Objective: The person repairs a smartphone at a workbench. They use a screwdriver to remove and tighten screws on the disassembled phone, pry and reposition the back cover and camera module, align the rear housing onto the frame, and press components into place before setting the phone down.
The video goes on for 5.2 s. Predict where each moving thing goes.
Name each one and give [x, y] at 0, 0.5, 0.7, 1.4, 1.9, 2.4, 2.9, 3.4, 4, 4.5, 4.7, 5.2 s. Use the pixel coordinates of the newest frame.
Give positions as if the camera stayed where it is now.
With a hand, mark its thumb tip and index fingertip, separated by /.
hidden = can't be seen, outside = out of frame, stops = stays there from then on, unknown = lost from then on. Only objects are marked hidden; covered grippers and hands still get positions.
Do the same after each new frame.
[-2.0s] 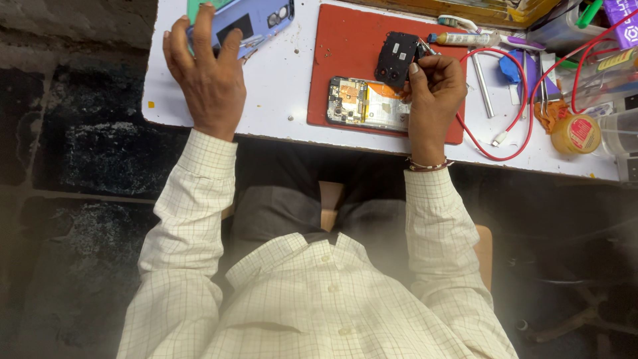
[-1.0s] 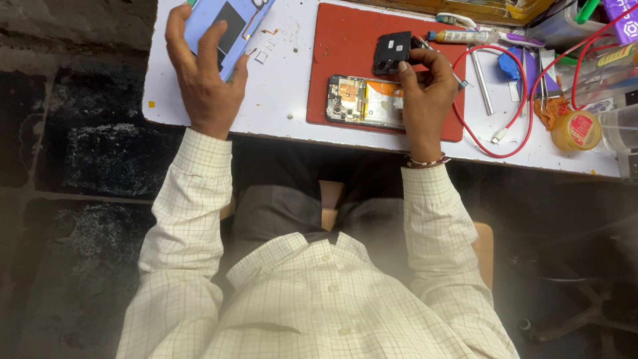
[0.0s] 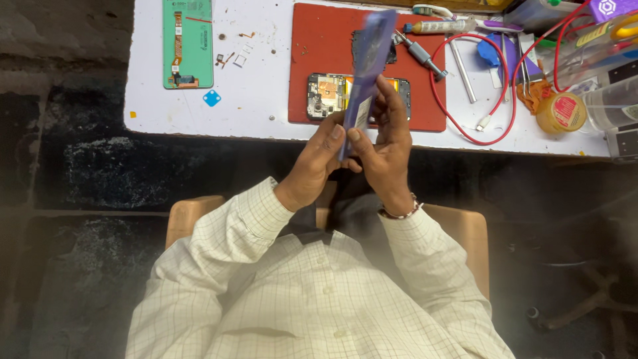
blue phone back cover: [366, 82] [409, 80] [400, 95] [380, 78] [379, 86] [380, 90] [381, 86] [382, 90] [382, 89] [384, 90] [379, 89] [378, 84]
left hand: [335, 128]/[356, 114] [343, 139]/[353, 134] [325, 113]/[324, 86] [313, 91]/[329, 67] [319, 92]/[332, 75] [320, 95]/[332, 80] [320, 92]/[331, 77] [323, 97]/[335, 80] [323, 95]/[333, 80] [324, 97]/[335, 83] [321, 96]/[332, 80] [319, 90]/[330, 74]
right hand: [348, 128]/[379, 81] [436, 87]/[440, 66] [429, 89]/[425, 75] [413, 122]/[417, 116] [375, 104]/[378, 97] [374, 102]/[372, 98] [373, 104]/[376, 97] [376, 102]/[373, 102] [374, 102]/[397, 89] [376, 103]/[399, 91] [374, 107]/[393, 99] [376, 102]/[379, 101]

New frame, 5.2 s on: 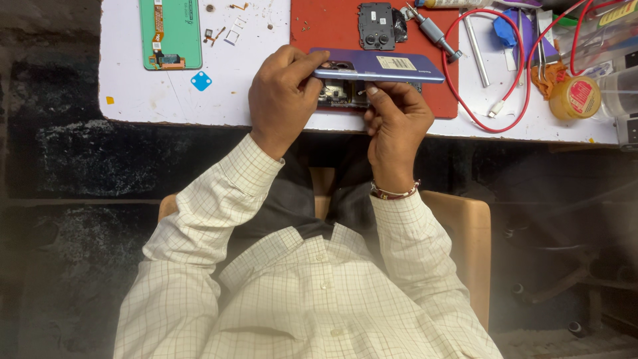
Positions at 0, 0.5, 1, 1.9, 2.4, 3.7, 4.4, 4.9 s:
left hand: [313, 72]/[325, 55] [312, 73]/[324, 56] [314, 81]/[324, 53] [346, 102]/[340, 102] [301, 87]/[303, 46] [347, 118]/[339, 113] [343, 116]/[334, 115] [340, 112]/[332, 112]
right hand: [373, 86]/[377, 84] [370, 113]/[371, 87] [368, 132]/[368, 95] [357, 133]/[358, 94] [368, 133]/[364, 95] [361, 138]/[358, 103] [368, 126]/[370, 116] [357, 112]/[355, 101]

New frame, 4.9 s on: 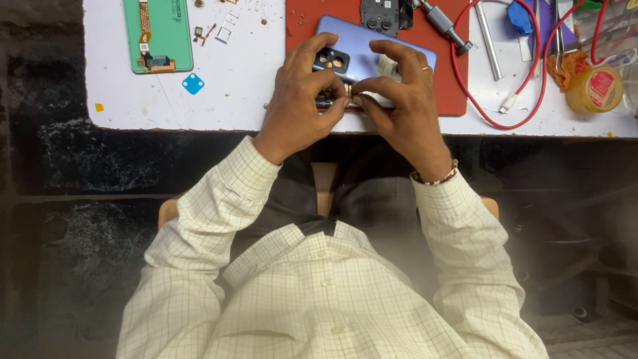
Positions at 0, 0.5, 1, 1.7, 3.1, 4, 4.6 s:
left hand: [342, 102]/[334, 102] [343, 101]/[335, 99] [345, 98]/[336, 96] [337, 91]/[345, 82] [338, 106]/[348, 94] [342, 107]/[346, 100] [336, 108]/[346, 94]

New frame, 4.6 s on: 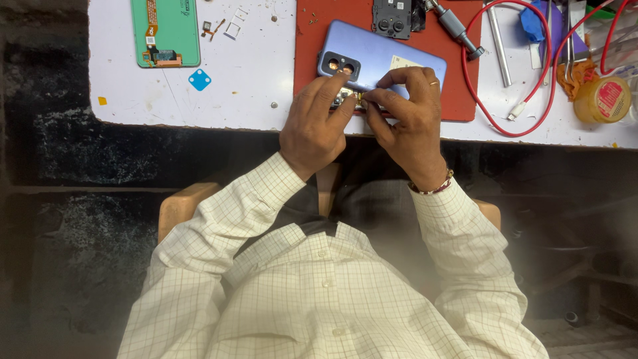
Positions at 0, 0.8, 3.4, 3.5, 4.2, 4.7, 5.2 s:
blue phone back cover: [382, 65] [381, 65] [376, 53] stops
black motherboard and camera cover: [395, 18] [395, 18] outside outside [337, 81] stops
left hand: [339, 108]/[350, 94] [351, 107]/[351, 99] [298, 14]/outside [282, 31]/outside [323, 101]/[317, 29] [320, 102]/[315, 39] [327, 95]/[315, 32]
right hand: [369, 104]/[369, 95] [368, 105]/[368, 97] [369, 94]/[408, 28] [371, 95]/[408, 30] [374, 94]/[411, 32] stops

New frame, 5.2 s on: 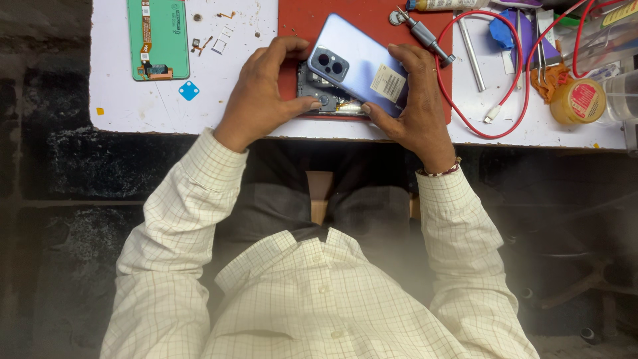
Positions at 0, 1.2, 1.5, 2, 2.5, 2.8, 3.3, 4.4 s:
gray precision screwdriver: [424, 35] [424, 35] [424, 35] [424, 35] [424, 35] [424, 35] [425, 35] [439, 24]
round silver magnet disc: [396, 18] [396, 18] [396, 18] [396, 18] [396, 18] [396, 18] [396, 18] [411, 10]
left hand: [317, 106]/[303, 48] [322, 117]/[324, 82] [335, 117]/[323, 82] [331, 116]/[328, 93] [324, 138]/[329, 113] [316, 138]/[330, 111] [307, 123]/[306, 104] [291, 3]/[277, 10]
right hand: [362, 107]/[394, 48] [365, 109]/[393, 53] [365, 105]/[392, 49] [362, 108]/[388, 49] [362, 111]/[383, 54] [363, 110]/[383, 50] [425, 54]/[437, 37] [440, 32]/[446, 12]

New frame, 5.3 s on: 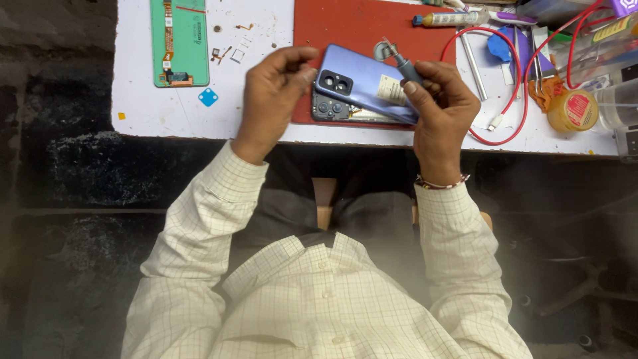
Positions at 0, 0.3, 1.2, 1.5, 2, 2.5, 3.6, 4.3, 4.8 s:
gray precision screwdriver: [408, 72] [396, 88] [418, 58] [395, 74] [452, 90] [447, 108] [350, 115] [341, 117] [352, 119]
round silver magnet disc: [382, 51] [360, 64] [371, 52] [357, 57] [268, 2] hidden outside stops
small dark magnet with screws: [389, 49] [368, 61] [376, 53] [362, 58] [404, 85] [401, 101] [320, 90] [329, 106] [336, 105]
left hand: [313, 73]/[315, 54] [355, 73]/[363, 61] [359, 52]/[363, 49] [353, 57]/[356, 55] outside outside [313, 92]/[317, 86] [322, 102]/[326, 98] [327, 104]/[332, 101]
right hand: [406, 84]/[418, 64] [388, 98]/[399, 77] [393, 50]/[394, 38] [366, 55]/[374, 60] [418, 75]/[414, 82] [411, 94]/[408, 97] [342, 124]/[353, 67] [337, 125]/[339, 73] [337, 126]/[349, 98]

